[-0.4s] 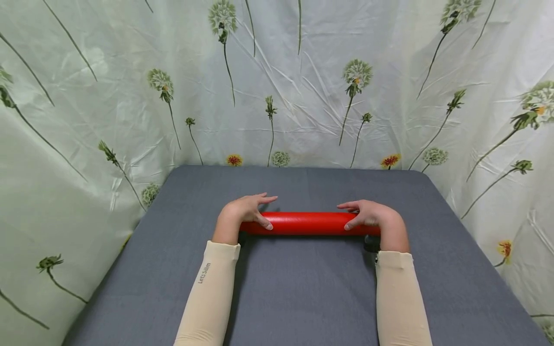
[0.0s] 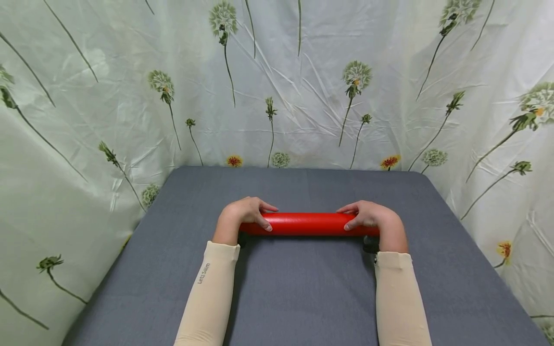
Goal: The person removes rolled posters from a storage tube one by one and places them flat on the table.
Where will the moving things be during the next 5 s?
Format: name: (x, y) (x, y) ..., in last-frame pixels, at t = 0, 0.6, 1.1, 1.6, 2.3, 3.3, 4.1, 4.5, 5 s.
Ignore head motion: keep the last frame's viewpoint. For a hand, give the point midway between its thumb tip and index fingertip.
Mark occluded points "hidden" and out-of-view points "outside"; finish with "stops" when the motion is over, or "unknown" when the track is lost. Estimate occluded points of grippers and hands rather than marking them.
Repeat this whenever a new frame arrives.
red storage tube: (310, 224) (308, 216) (307, 208) (314, 204) (317, 200) (325, 198) stops
left hand: (272, 220) (271, 213) (272, 208) (274, 207) (279, 205) (288, 203) (288, 202) (286, 200) (259, 196)
right hand: (340, 222) (338, 213) (336, 206) (337, 200) (338, 195) (298, 204) (291, 202) stops

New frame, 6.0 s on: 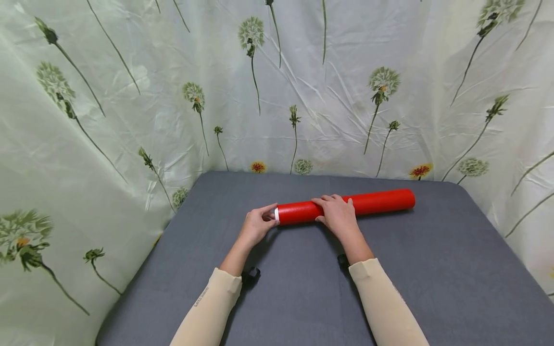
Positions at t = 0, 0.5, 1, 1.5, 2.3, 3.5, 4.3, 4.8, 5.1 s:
red storage tube: (346, 207) (347, 207) (350, 206) (352, 206) (357, 205) (360, 205) (365, 205) (368, 205) (370, 205)
white rolled poster: (276, 214) (276, 216) (278, 216) (279, 216) (281, 216) (282, 215) (285, 216) stops
right hand: (313, 210) (314, 210) (317, 210) (319, 210) (325, 209) (327, 209) (333, 208) (336, 208) (338, 208)

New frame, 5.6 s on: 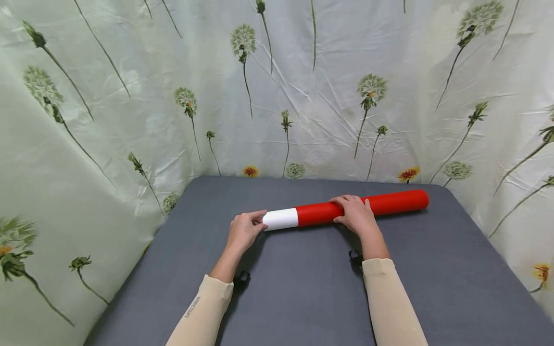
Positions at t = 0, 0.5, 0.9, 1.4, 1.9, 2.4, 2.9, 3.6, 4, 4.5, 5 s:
red storage tube: (363, 208) (364, 208) (367, 209) (370, 209) (372, 209) (376, 209) (377, 209) (380, 209) (381, 209) stops
left hand: (263, 219) (263, 220) (262, 220) (262, 221) (261, 220) (260, 220) (259, 220) (255, 220) (252, 220) (249, 220) (246, 220)
right hand: (331, 211) (333, 211) (336, 212) (339, 212) (341, 212) (344, 211) (347, 212) (349, 211) (350, 211) stops

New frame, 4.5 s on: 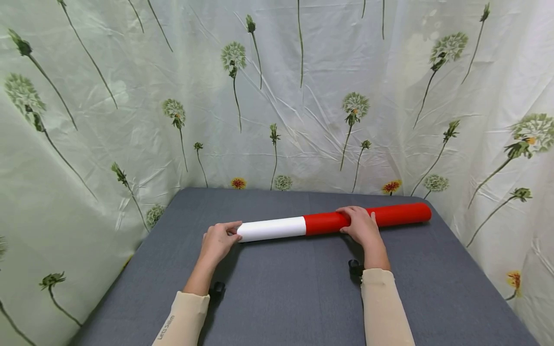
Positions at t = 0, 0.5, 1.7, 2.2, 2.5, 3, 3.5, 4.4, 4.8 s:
red storage tube: (368, 218) (370, 218) (372, 218) (372, 217) (373, 217) (374, 218) (376, 217) stops
left hand: (237, 231) (234, 231) (224, 232) (221, 233) (219, 233) (216, 234) (214, 233) (208, 233) (206, 232)

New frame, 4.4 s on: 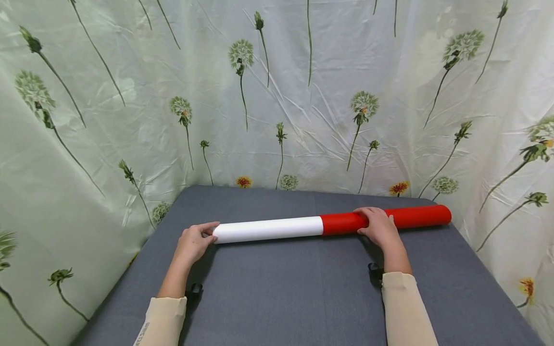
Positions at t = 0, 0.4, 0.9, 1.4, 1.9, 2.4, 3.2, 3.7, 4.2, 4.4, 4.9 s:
red storage tube: (386, 220) (388, 220) (389, 220) (392, 220) (393, 221) (396, 221) (397, 222) (396, 222) (396, 222) (395, 224) (391, 231)
left hand: (213, 232) (211, 231) (208, 229) (205, 229) (202, 229) (199, 229) (197, 230) (197, 229) (197, 230) (198, 228) (203, 226)

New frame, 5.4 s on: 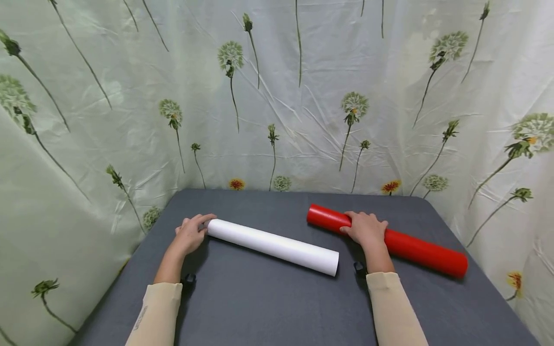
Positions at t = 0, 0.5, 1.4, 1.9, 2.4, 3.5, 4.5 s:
red storage tube: (383, 238) (380, 241) (379, 239) (380, 240) (379, 239) (349, 218) (317, 207)
left hand: (208, 225) (219, 226) stops
right hand: (343, 223) (341, 223) (369, 229) (398, 243) (396, 244) (364, 221) (334, 207)

